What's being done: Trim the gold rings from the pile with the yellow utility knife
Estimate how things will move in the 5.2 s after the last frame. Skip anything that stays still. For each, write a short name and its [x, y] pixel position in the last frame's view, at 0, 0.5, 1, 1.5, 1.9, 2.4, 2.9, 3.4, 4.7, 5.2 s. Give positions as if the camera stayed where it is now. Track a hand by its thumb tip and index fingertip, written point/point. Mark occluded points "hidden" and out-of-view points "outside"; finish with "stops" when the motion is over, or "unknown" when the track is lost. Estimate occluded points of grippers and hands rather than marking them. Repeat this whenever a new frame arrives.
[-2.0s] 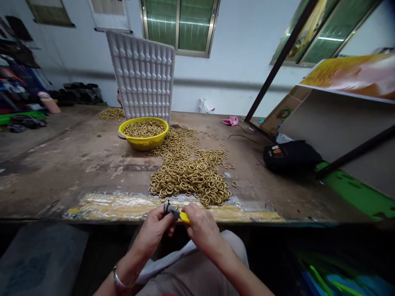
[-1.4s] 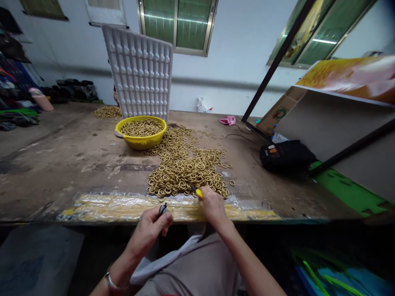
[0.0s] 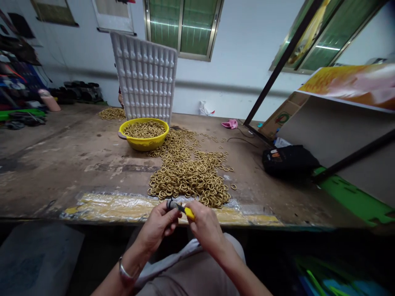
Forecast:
yellow utility knife: [189, 212] [197, 203] [208, 202] [205, 203] [216, 210] [210, 206] [213, 237] [215, 248] [202, 194] [202, 195]
bunch of gold rings: hidden hidden [147, 256] [130, 281] [143, 277] hidden hidden hidden hidden hidden
left hand: [181, 209]/[179, 213] [179, 216]/[175, 220] [163, 227]/[161, 233] [142, 250]/[145, 259] [158, 259]/[157, 256] [187, 226]/[182, 235] [193, 203]/[189, 202] [190, 199]/[186, 201] [188, 198]/[185, 205] [190, 204]/[191, 203]
right hand: [192, 214]/[185, 213] [205, 205]/[200, 207] [206, 204]/[207, 204] [207, 206]/[206, 207] [203, 198]/[205, 203] [199, 196]/[200, 195] [200, 225]/[202, 229] [200, 225]/[200, 226] [197, 197]/[196, 200] [194, 198]/[194, 201]

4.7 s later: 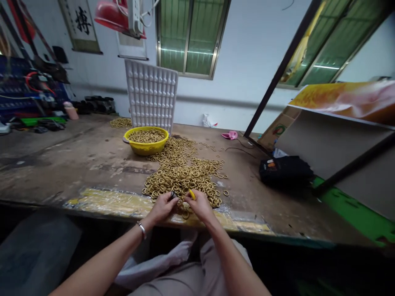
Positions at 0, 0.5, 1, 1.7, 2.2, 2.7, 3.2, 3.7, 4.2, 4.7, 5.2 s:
yellow utility knife: [192, 195] [192, 196] [188, 190] [191, 193] [187, 197] [185, 199] [177, 201] [179, 192] [186, 190] [187, 184] [187, 176]
left hand: [178, 198]/[175, 205] [179, 203]/[181, 202] [177, 198]/[178, 196] [179, 197]/[178, 196] [179, 194]/[178, 195] [178, 194]/[177, 196] [176, 192]/[175, 194] [170, 188]/[170, 192] [177, 189]/[174, 193] [176, 177]/[174, 184] unknown
right hand: [186, 198]/[186, 200] [184, 198]/[184, 201] [180, 192]/[179, 194] [183, 194]/[182, 197] [185, 198]/[185, 201] [183, 200]/[180, 198] [182, 204]/[179, 203] [174, 192]/[177, 197] [180, 190]/[181, 193] [179, 180]/[180, 187] [180, 173]/[181, 178]

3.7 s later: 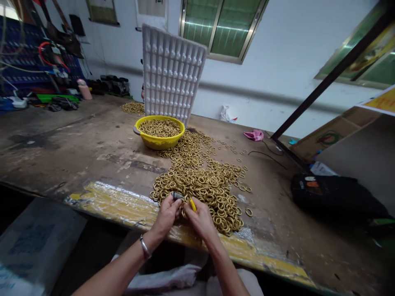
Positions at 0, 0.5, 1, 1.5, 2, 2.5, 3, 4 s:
yellow utility knife: [193, 206] [202, 205] [204, 199] [205, 187] [202, 187] [208, 192] [211, 194] [213, 205]
left hand: [183, 200]/[181, 203] [192, 204]/[187, 207] [191, 188]/[188, 195] unknown
right hand: [186, 204]/[190, 212] [195, 205]/[195, 208] [195, 193]/[195, 200] [196, 182]/[196, 188] [197, 181]/[196, 189] [198, 177]/[200, 183] [203, 177]/[203, 181] [201, 191]/[204, 196]

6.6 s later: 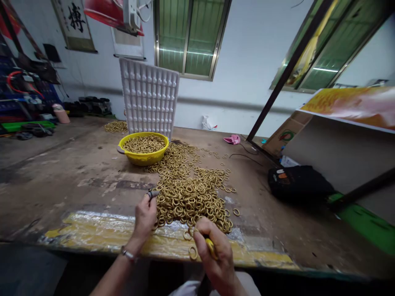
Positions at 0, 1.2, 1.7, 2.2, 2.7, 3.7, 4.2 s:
yellow utility knife: [209, 245] [206, 214] [211, 217] [210, 221] [198, 224] [202, 225] [199, 233]
left hand: [162, 200]/[165, 198] [192, 205]/[186, 211] [194, 213]/[192, 213] [193, 217]/[192, 219] [187, 213]/[192, 211] [187, 211]/[189, 209] [185, 212]/[181, 214]
right hand: [194, 228]/[196, 238] [195, 208]/[192, 206] [201, 209]/[198, 215] [198, 216]/[198, 220] [189, 220]/[193, 226] [187, 216]/[191, 219] [189, 218]/[191, 214]

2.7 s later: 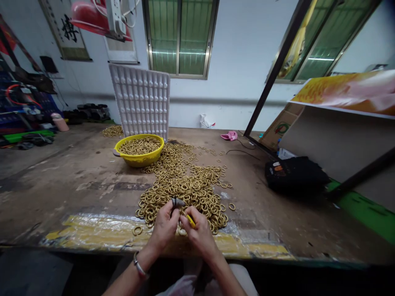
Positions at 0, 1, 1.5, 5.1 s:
yellow utility knife: [190, 220] [192, 221] [190, 229] [219, 258]
left hand: [180, 210]/[184, 209] [178, 209]/[181, 207] [175, 209]/[173, 212] unknown
right hand: [181, 217]/[185, 223] [177, 213]/[182, 216] [180, 215]/[183, 211] [217, 239]/[211, 234]

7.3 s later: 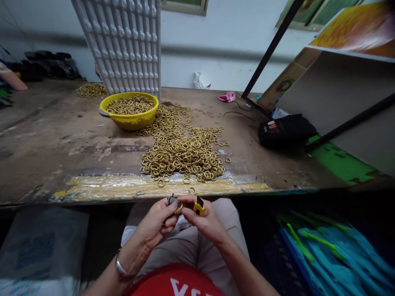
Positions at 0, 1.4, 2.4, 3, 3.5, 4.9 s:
yellow utility knife: [199, 208] [189, 214] [191, 184] [193, 205] [186, 206] [188, 193]
bunch of gold rings: hidden [167, 215] [163, 218] [166, 221] [163, 208] [162, 213]
left hand: [181, 202]/[181, 207] [181, 210]/[180, 214] [170, 201]/[173, 208] [177, 203]/[182, 203] [177, 202]/[176, 206] [171, 198]/[176, 200]
right hand: [183, 210]/[179, 203] [193, 215]/[184, 210] [193, 187]/[194, 189] [181, 193]/[182, 196] [191, 206]/[182, 205] [176, 191]/[176, 198]

